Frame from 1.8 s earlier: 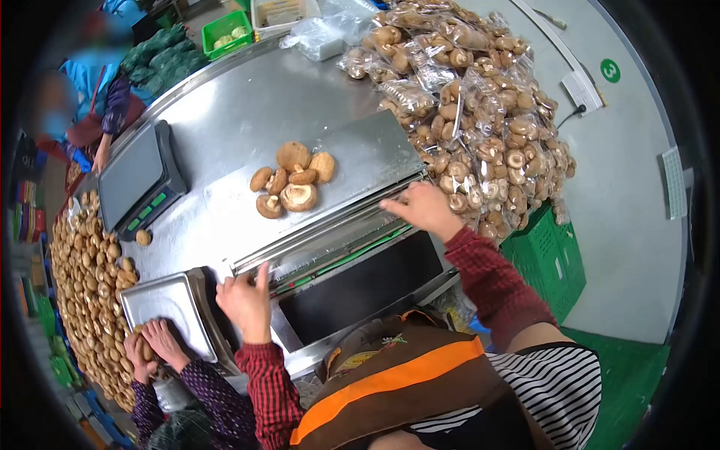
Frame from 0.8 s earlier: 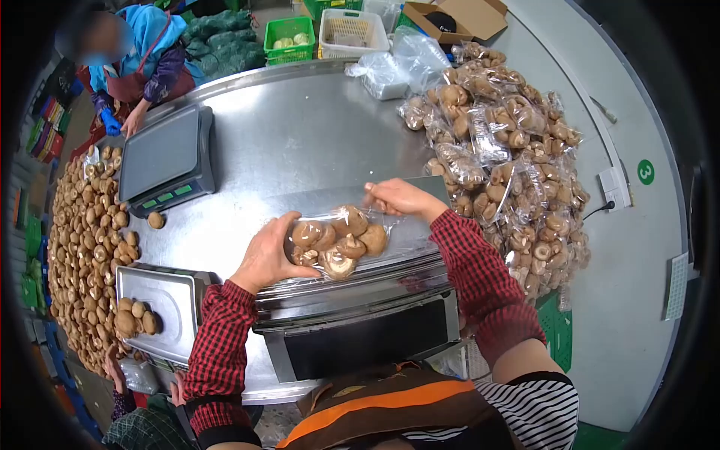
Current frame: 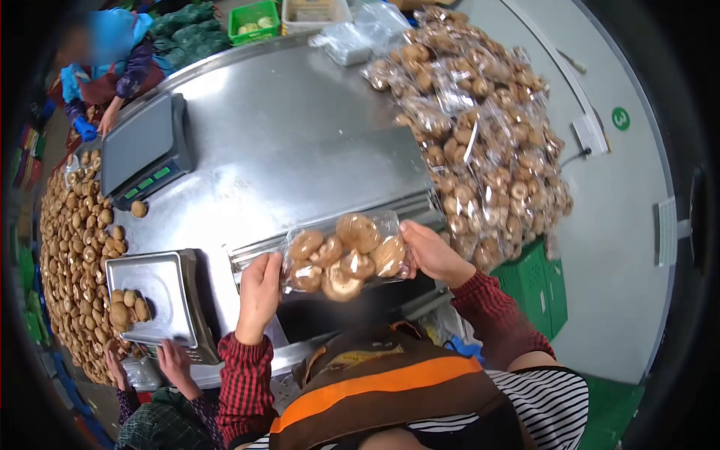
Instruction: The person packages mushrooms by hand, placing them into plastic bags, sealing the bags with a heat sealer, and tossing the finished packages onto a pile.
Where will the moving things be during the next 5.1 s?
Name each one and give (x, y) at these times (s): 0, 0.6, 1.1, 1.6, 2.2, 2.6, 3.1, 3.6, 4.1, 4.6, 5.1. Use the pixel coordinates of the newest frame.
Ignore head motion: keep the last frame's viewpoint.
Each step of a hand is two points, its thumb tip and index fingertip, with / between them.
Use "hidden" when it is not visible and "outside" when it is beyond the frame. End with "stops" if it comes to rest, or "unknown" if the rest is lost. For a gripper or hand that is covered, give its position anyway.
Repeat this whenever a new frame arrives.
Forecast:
clear tray of brown mushrooms: (343, 256) (379, 310) (399, 380) (496, 151) hidden hidden hidden hidden hidden hidden hidden
clear tray of brown mushrooms: (127, 309) (127, 309) (127, 309) (127, 309) (127, 309) (282, 188) (308, 187) stops
left hand: (277, 254)/(280, 277) (352, 281)/(343, 289) (409, 390)/(425, 364) (411, 244)/(429, 247) (268, 247)/(210, 234) (299, 210)/(260, 170) (307, 215)/(258, 174) (263, 257)/(256, 272) (252, 179)/(245, 162) (282, 228)/(264, 192) (260, 206)/(265, 211)
right hand: (403, 225)/(396, 242) (423, 298)/(420, 301) (414, 354)/(395, 343) (531, 157)/(526, 148) (297, 146)/(297, 134) (293, 161)/(298, 148) (338, 166)/(330, 156) (389, 219)/(398, 230) (346, 121)/(333, 129) (347, 165)/(366, 174) (343, 173)/(348, 176)

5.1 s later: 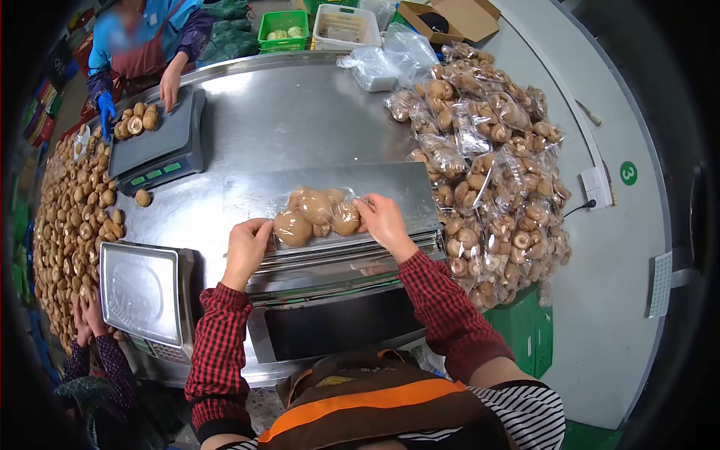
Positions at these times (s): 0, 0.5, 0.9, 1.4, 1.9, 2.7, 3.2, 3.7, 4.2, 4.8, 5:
clear tray of brown mushrooms: (316, 216) (319, 219) (338, 314) (364, 339) (379, 394) hidden hidden hidden hidden hidden hidden
left hand: (270, 223)/(272, 228) (264, 219)/(270, 231) (277, 315)/(279, 328) (350, 324)/(345, 328) (386, 389)/(415, 406) (189, 255)/(190, 246) (75, 329)/(75, 325) (75, 295)/(78, 291) (75, 304)/(78, 300) (92, 286)/(99, 285) (96, 289)/(104, 289)
right hand: (356, 203)/(360, 207) (376, 201)/(376, 209) (398, 305)/(392, 312) (373, 346)/(382, 335) (409, 385)/(399, 360) (281, 161)/(277, 166) (154, 302)/(161, 303) (148, 314)/(155, 315) (147, 309)/(155, 311) (137, 323)/(153, 315) (137, 319)/(153, 308)

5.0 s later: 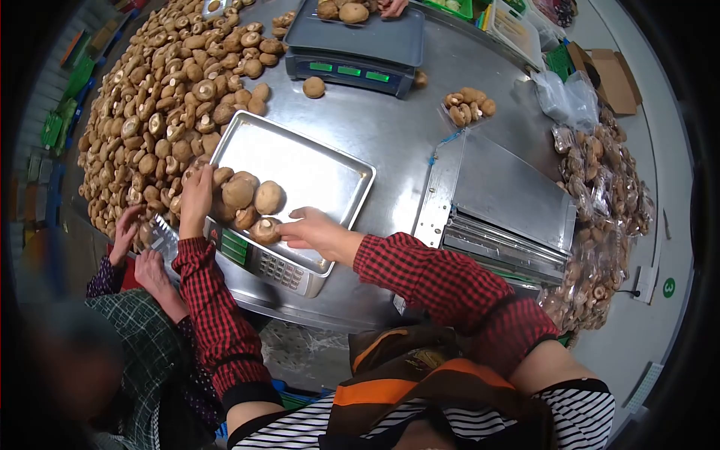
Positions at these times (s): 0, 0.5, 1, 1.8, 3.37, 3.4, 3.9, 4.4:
clear tray of brown mushrooms: (246, 204) (290, 202) (502, 197) (533, 212) (539, 254) (537, 262) (494, 325) (494, 367)
left hand: (209, 165)/(216, 168) (243, 179)/(245, 179) (482, 164)/(467, 154) (488, 238)/(471, 238) (522, 227)/(510, 240) (519, 236)/(507, 250) (486, 296)/(474, 302) (521, 330)/(515, 332)
right hand: (277, 226)/(291, 217) (328, 216)/(343, 187) (528, 211)/(526, 196) (548, 262)/(547, 268) (573, 254)/(562, 253) (570, 263)/(559, 263) (521, 330)/(513, 334) (502, 356)/(498, 349)

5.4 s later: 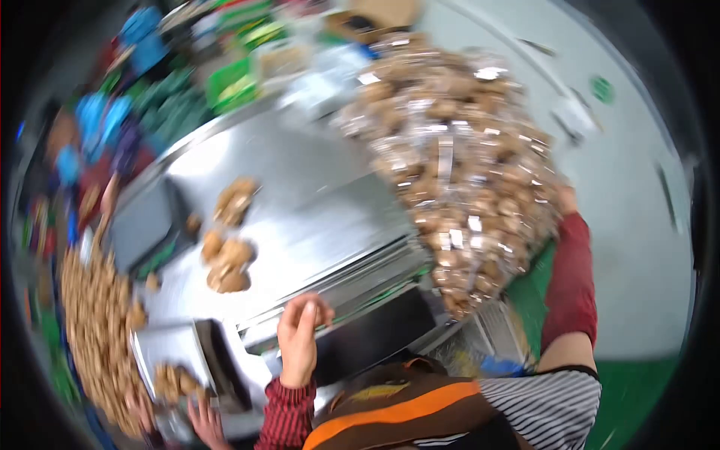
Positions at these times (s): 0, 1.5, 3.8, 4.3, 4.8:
clear tray of brown mushrooms: (227, 262) (227, 262) (403, 411) (542, 258) hidden
left hand: (312, 306)/(318, 300) (215, 338)/(224, 358) (436, 420)/(438, 387) (485, 296)/(495, 302) (299, 348)/(306, 344)
right hand: (547, 185)/(551, 182) (392, 242)/(410, 266) (393, 394)/(382, 399) (565, 265)/(556, 252) (434, 168)/(424, 159)

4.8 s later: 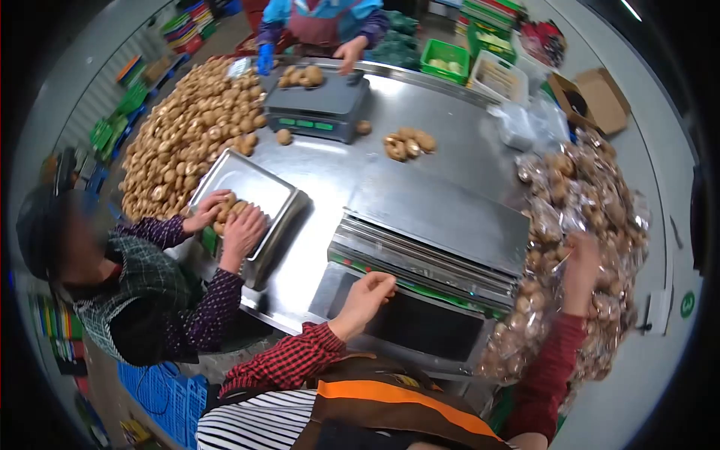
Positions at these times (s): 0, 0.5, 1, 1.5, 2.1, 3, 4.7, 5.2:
clear tray of brown mushrooms: (231, 214) (231, 214) (243, 220) (291, 198) (441, 219) (444, 213) (413, 342) (397, 409)
left hand: (392, 279)/(394, 281) (200, 191)/(201, 190) (233, 200)/(235, 199) (277, 168)/(279, 178) (412, 192)/(395, 184) (423, 163)/(427, 157) (400, 301)/(387, 301) (397, 369)/(396, 374)
right hand: (573, 247)/(573, 236) (274, 221)/(287, 218) (244, 240)/(257, 199) (298, 218)/(310, 170) (453, 252)/(472, 194) (514, 185)/(501, 180) (454, 362)/(446, 365) (393, 377)/(389, 365)

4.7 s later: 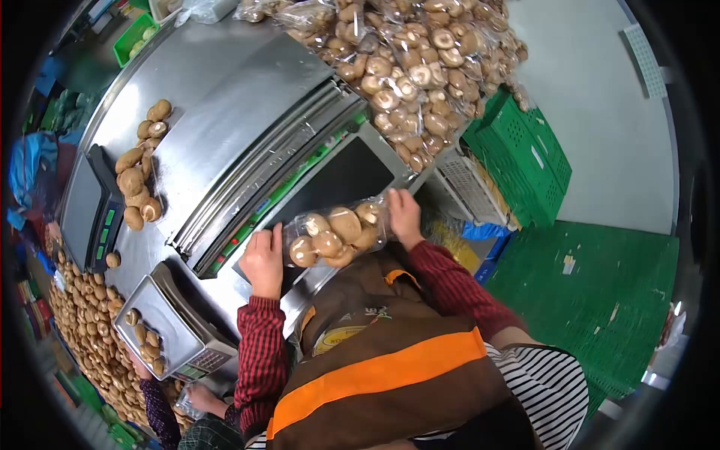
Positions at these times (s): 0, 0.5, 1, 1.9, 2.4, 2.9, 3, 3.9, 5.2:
clear tray of brown mushrooms: (335, 234) (389, 316) (410, 210) hidden hidden hidden hidden hidden hidden
clear tray of brown mushrooms: (136, 188) (136, 188) (136, 188) (138, 196) (195, 151) (195, 151) (195, 151) (199, 151) (378, 298)
left hand: (280, 228)/(274, 243) (325, 303)/(342, 295) (360, 179)/(401, 199) (155, 192)/(114, 210) (182, 206)/(145, 199) (164, 252)/(173, 277) (104, 252)/(116, 258) (166, 197)/(180, 211) (398, 296)/(412, 259)
right hand: (392, 192)/(393, 201) (353, 290)/(338, 285) (437, 190)/(423, 165) (120, 194)/(113, 175) (238, 106)/(256, 85) (293, 112)/(310, 121) (265, 40)/(268, 55) (234, 91)/(240, 103) (381, 251)/(363, 251)

